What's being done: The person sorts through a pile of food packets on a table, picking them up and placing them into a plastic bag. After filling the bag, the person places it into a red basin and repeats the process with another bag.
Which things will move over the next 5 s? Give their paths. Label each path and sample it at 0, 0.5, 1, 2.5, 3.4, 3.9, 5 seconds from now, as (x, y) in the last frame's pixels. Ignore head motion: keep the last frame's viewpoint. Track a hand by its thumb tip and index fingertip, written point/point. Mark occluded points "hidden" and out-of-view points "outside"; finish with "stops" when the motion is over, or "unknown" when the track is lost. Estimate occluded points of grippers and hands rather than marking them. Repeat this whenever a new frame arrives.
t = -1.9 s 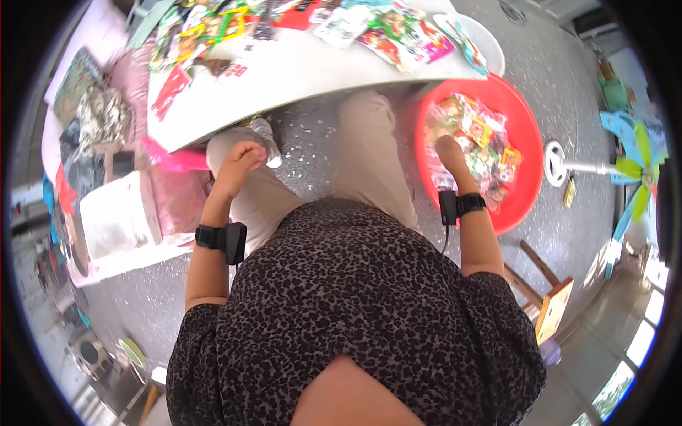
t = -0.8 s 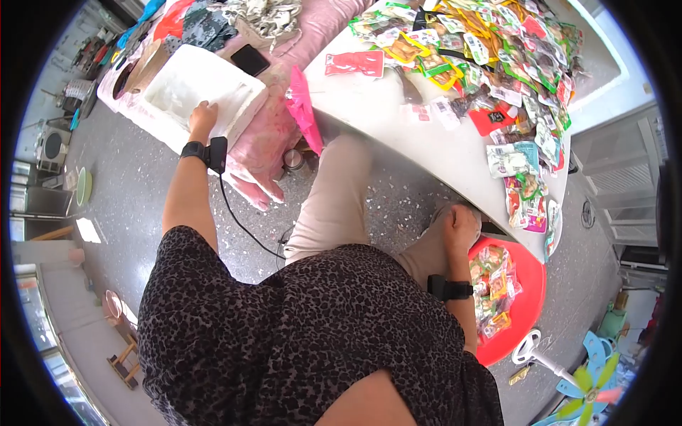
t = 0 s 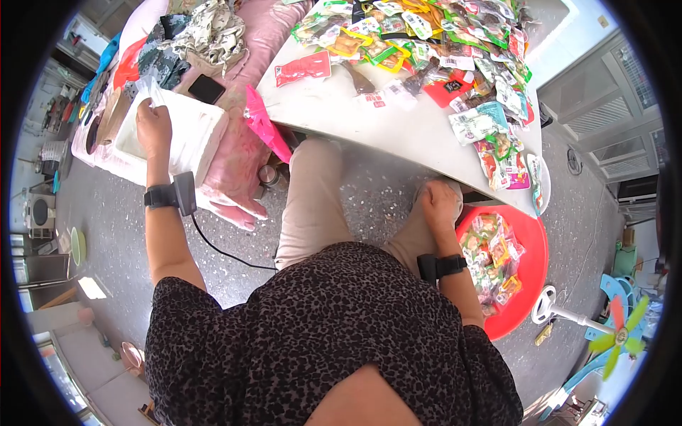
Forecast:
clear plastic bag: (150, 89) (339, 119) (334, 130) (326, 125) (353, 114) (363, 112) (366, 117)
clear packet of dark meat: (362, 84) (362, 84) (362, 84) (421, 111) (409, 147) (377, 116) (365, 117)
left hand: (157, 107)/(149, 100) (360, 140)/(359, 128) (366, 150)/(367, 131) (370, 134)/(369, 126) (393, 131)/(389, 131) (391, 135)/(390, 132) (403, 136)/(402, 134)
right hand: (429, 191)/(430, 186) (383, 146)/(384, 142) (378, 138)/(375, 135) (439, 128)/(436, 118) (426, 167)/(424, 161) (402, 149)/(403, 145) (400, 137)/(402, 131)

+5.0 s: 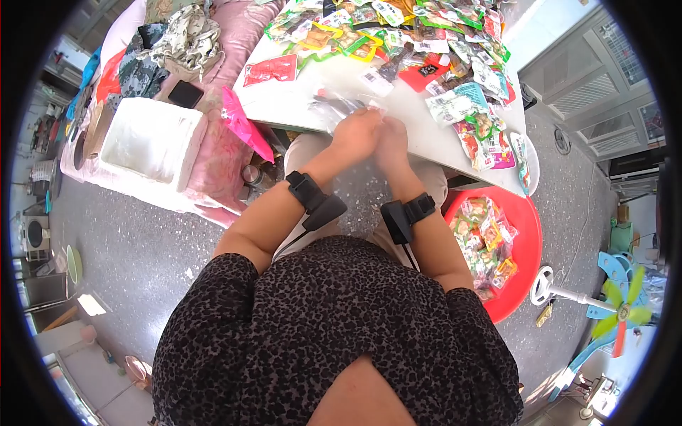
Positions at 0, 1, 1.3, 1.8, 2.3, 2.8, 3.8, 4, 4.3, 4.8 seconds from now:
clear packet of dark meat: (339, 106) (325, 101) (323, 102) (321, 106) (326, 103) (327, 102) (322, 102) (323, 103) (338, 114) (332, 115)
clear packet of dark meat: (388, 70) (384, 68) (404, 78) (372, 116) (379, 120) (358, 116) (405, 139) (401, 137) (363, 126) (350, 114)
left hand: (377, 122)/(376, 120) (368, 123)/(366, 124) (368, 120)/(366, 120) (367, 115)/(365, 111) (361, 119)/(363, 98) (364, 137)/(371, 132) (364, 108)/(365, 96) (372, 114)/(376, 104) (391, 136)/(394, 128) (387, 136)/(390, 128)
right hand: (376, 124)/(378, 118) (395, 67)/(396, 69) (419, 74)/(420, 73) (390, 144)/(389, 140) (396, 141)/(402, 127) (416, 139)/(435, 126) (434, 144)/(431, 139) (430, 143)/(426, 138) (398, 133)/(395, 128) (373, 133)/(368, 129)

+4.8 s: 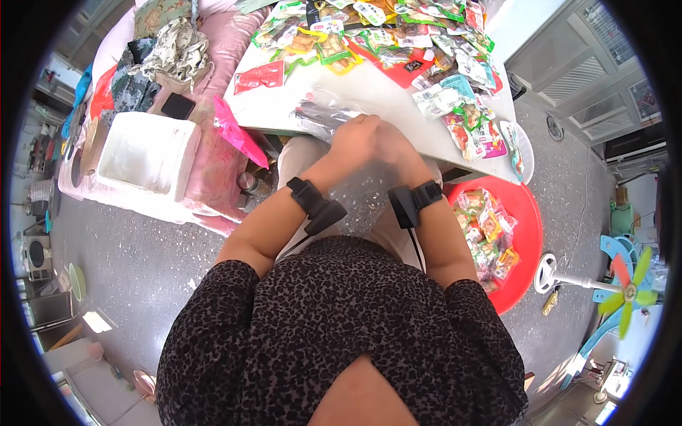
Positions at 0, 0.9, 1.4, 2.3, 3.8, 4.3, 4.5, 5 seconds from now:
clear packet of dark meat: (337, 113) (330, 101) (329, 102) (330, 103) hidden hidden hidden hidden
clear packet of dark meat: (430, 78) (430, 78) (430, 78) (415, 59) (381, 119) (344, 104) (343, 104) (347, 107)
teal and white food packet: (442, 96) (433, 95) (410, 113) stops
left hand: (375, 132)/(378, 124) (367, 125)/(371, 118) (368, 124)/(371, 118) (368, 126)/(371, 119) (376, 125)/(379, 115) (367, 124)/(375, 114) (367, 135)/(371, 117) (345, 128)/(350, 121)
right hand: (361, 130)/(357, 127) (422, 91)/(430, 88) (445, 83)/(450, 78) (412, 67)/(416, 64) (381, 128)/(376, 119) (360, 121)/(354, 118) (367, 125)/(361, 124) (401, 127)/(399, 125)

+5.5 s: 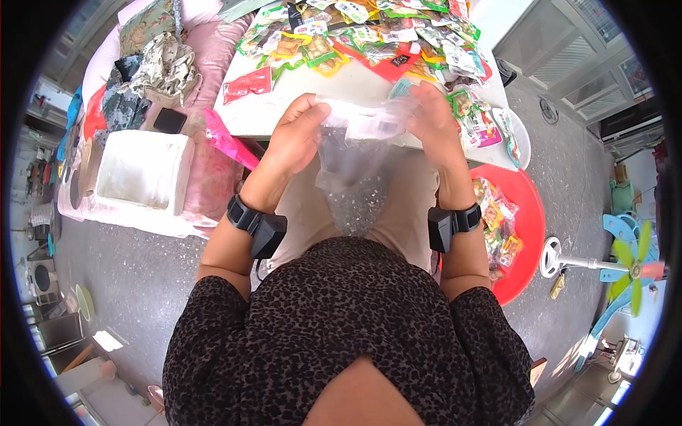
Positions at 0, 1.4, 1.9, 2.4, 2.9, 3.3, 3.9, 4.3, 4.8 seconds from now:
clear plastic bag: (359, 138) (431, 178) (488, 206) (507, 258) (492, 271) (491, 264) stops
left hand: (326, 105)/(333, 102) (361, 132)/(370, 131) (355, 155)/(361, 155) (347, 186)/(347, 188) (346, 187)/(346, 187) (346, 188)/(346, 189) (300, 158)/(301, 158) (158, 154)/(149, 149) (158, 171)/(151, 171)
right hand: (408, 118)/(417, 84) (407, 173)/(407, 163) (490, 207)/(492, 205) (516, 258)/(516, 262) (496, 275)/(501, 278) (438, 239)/(438, 240) (409, 172)/(411, 167) (403, 174)/(402, 169) (398, 173)/(399, 169)

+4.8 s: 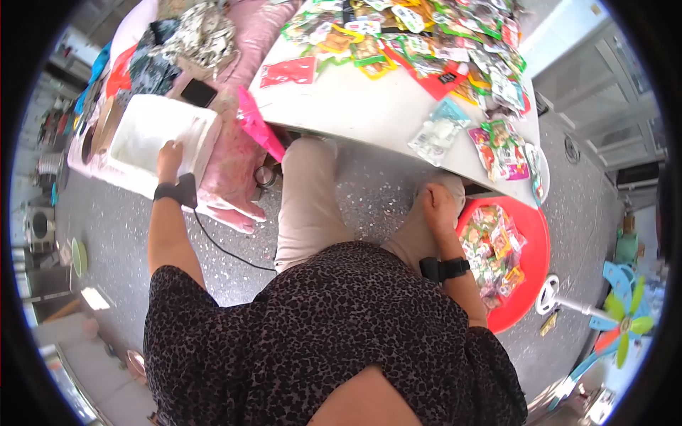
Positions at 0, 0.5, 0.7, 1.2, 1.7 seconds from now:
clear plastic bag: hidden (172, 130) (164, 127) (239, 91) (341, 149)
left hand: (180, 143)/(172, 141) (171, 139)/(169, 141) (162, 132)/(160, 134) (248, 108)/(250, 111) (370, 149)/(369, 157)
right hand: (428, 193)/(429, 189) (428, 194)/(429, 190) (429, 194)/(430, 190) (427, 191)/(428, 187) (385, 147)/(379, 146)

